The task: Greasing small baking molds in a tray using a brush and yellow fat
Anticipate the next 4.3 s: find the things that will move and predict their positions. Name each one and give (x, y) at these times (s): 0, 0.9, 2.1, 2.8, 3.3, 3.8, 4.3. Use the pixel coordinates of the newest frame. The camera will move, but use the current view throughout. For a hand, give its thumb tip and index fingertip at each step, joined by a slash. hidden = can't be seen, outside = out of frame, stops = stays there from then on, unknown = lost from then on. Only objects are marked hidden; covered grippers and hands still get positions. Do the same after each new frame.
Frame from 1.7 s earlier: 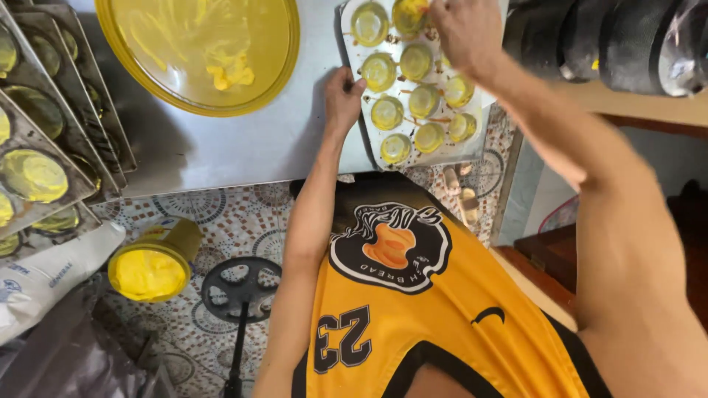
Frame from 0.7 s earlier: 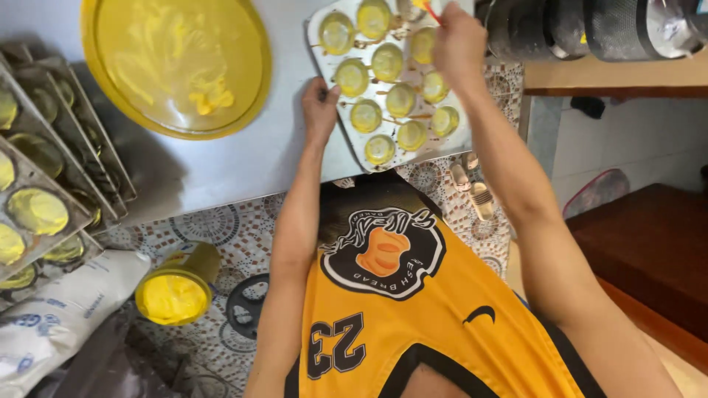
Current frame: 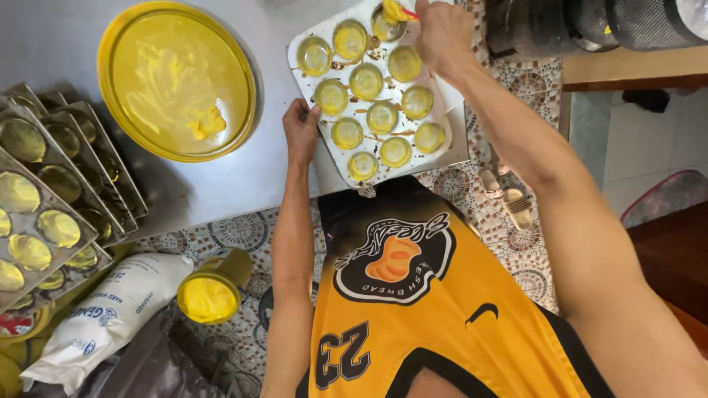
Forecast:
red-handled pastry brush: (403, 12) (394, 18) (538, 36) (298, 131) (196, 159) (157, 265) (53, 241)
white twelve-cup mold tray: (374, 97) (377, 90) (373, 79) (0, 224) outside stops
left hand: (316, 105)/(307, 113) (316, 102)/(307, 111) (309, 94)/(304, 90) outside (200, 198)/(190, 187) (122, 274)/(125, 267) (103, 280)/(114, 276)
right hand: (435, 30)/(421, 29) (416, 15)/(413, 20) (529, 52)/(539, 51) (310, 149)/(310, 152) (213, 168)/(212, 167) (172, 272)/(168, 271) (61, 245)/(71, 241)

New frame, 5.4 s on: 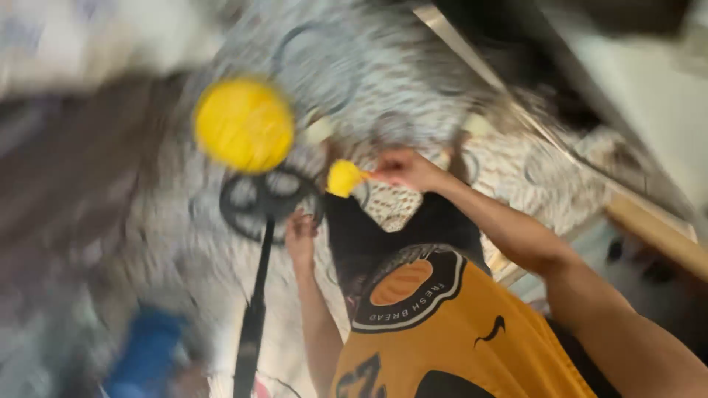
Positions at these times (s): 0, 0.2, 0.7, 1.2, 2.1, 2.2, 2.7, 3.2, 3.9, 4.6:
red-handled pastry brush: (357, 176) (538, 206) outside outside outside outside outside outside outside outside
metal mold tray with dark cups: (706, 119) (706, 119) (706, 119) (706, 119) (676, 134) (675, 141) (701, 154) outside outside outside
left hand: (307, 217)/(306, 210) (383, 225)/(373, 215) (587, 191)/(585, 175) (614, 129)/(595, 110) (698, 218)/(698, 205) (695, 216)/(701, 210) outside (705, 218)/(707, 217) outside (699, 210)/(702, 211)
right hand: (378, 175)/(378, 174) (555, 212)/(553, 202) outside outside outside outside outside outside outside outside

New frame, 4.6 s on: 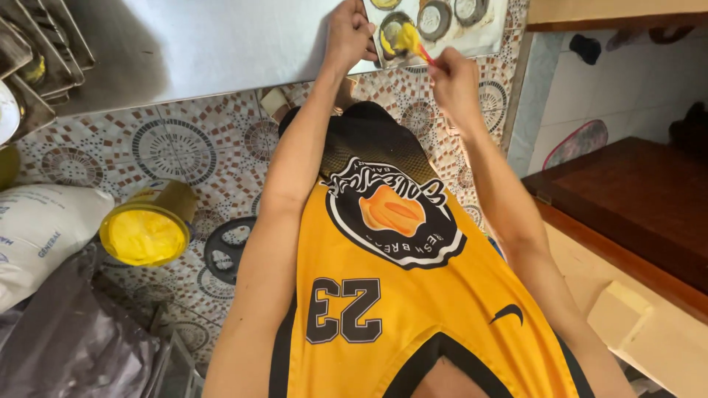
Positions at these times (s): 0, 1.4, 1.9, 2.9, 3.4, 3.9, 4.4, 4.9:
red-handled pastry brush: (419, 48) (434, 51) (441, 44) (448, 32) outside outside outside outside
metal mold tray with dark cups: (431, 7) outside (451, 5) outside outside outside outside outside
left hand: (371, 23)/(364, 23) (376, 21)/(369, 19) (371, 23)/(369, 15) (369, 23)/(368, 12) outside outside/(183, 2) (365, 30)/(363, 20) (374, 23)/(369, 12)
right hand: (432, 70)/(428, 77) (448, 75)/(441, 76) (469, 65)/(440, 58) (478, 50)/(465, 47) outside outside (453, 21)/(443, 18) (460, 16)/(458, 14)

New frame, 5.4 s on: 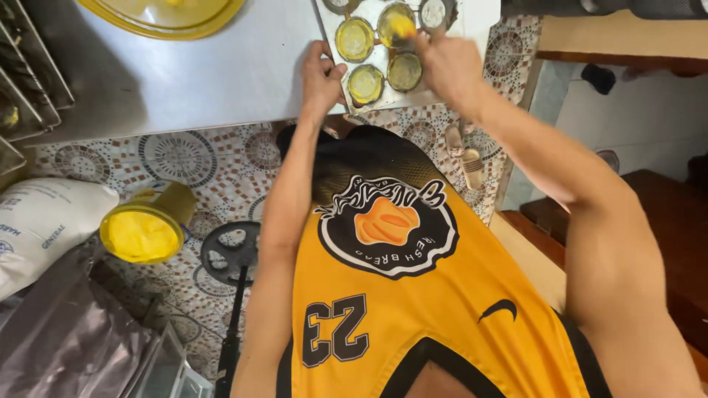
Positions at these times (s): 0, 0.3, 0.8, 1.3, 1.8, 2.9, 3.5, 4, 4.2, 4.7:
red-handled pastry brush: (408, 31) (409, 15) (342, 17) outside (469, 75) (449, 47) (428, 36) (459, 15) (440, 30) (450, 7)
metal mold tray with dark cups: (395, 17) (392, 12) (392, 7) (392, 7) (392, 7) (394, 19) (391, 20) (397, 14) (395, 8) outside
left hand: (342, 67)/(334, 58) (343, 63)/(334, 56) (304, 58)/(300, 56) (179, 36)/(180, 39) (327, 71)/(325, 61) (341, 60)/(338, 58) (340, 65)/(335, 59) (341, 64)/(334, 62) (341, 62)/(335, 56) (347, 59)/(340, 55)
right hand: (438, 51)/(420, 45) (446, 41)/(425, 20) (363, 26)/(368, 30) outside (470, 96)/(470, 95) (466, 62)/(473, 57) (437, 77)/(431, 65) (475, 45)/(464, 42) (471, 48)/(458, 48) (478, 33)/(463, 39)

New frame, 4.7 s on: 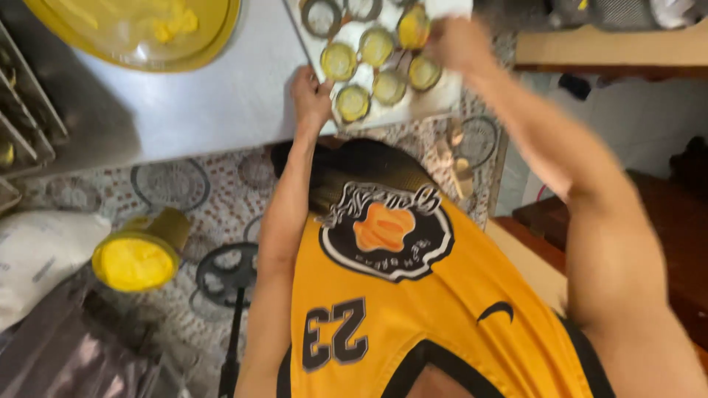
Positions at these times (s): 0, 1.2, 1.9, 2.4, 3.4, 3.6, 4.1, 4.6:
red-handled pastry brush: (420, 33) (184, 30) (359, 39) (323, 29) (331, 20) outside (385, 15) (364, 24)
metal mold tray with dark cups: (371, 29) (327, 33) (365, 33) (350, 36) (348, 38) (351, 32) (358, 37) (357, 29)
left hand: (329, 85)/(322, 81) (150, 66)/(153, 73) (320, 73)/(313, 62) (316, 66)/(312, 62) (320, 63)/(313, 64) (317, 62)/(309, 63) stops
right hand: (449, 55)/(436, 61) (213, 42)/(213, 35) (373, 44)/(376, 48) (342, 29)/(339, 19) (356, 25)/(356, 31) (379, 12)/(378, 10) (401, 39)/(397, 40) (393, 22)/(386, 41)

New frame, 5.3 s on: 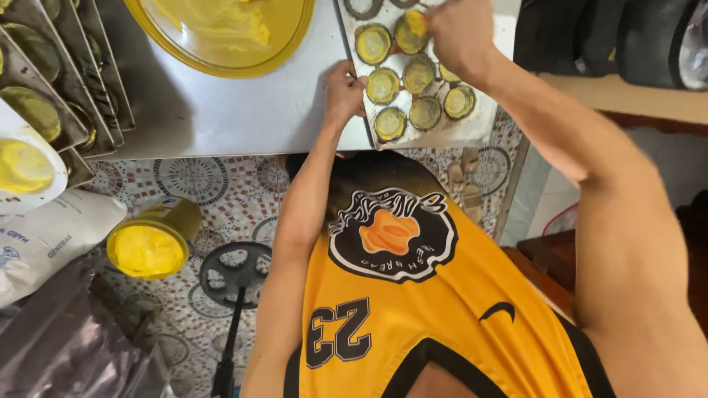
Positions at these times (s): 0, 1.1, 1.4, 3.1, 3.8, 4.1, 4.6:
red-handled pastry brush: (423, 22) (265, 26) (461, 39) (464, 11) (262, 3) (269, 12) (358, 25)
left hand: (364, 79)/(357, 79) (252, 77)/(260, 85) (357, 83)/(357, 79) (364, 79)/(358, 78) (227, 72)/(244, 83) (222, 69)/(238, 79) (327, 83)/(327, 80)
right hand: (448, 32)/(443, 36) (283, 44)/(286, 50) (461, 67)/(462, 63) (481, 27)/(496, 39) (297, 34)/(286, 21) (290, 38)/(289, 37) (368, 41)/(370, 42)

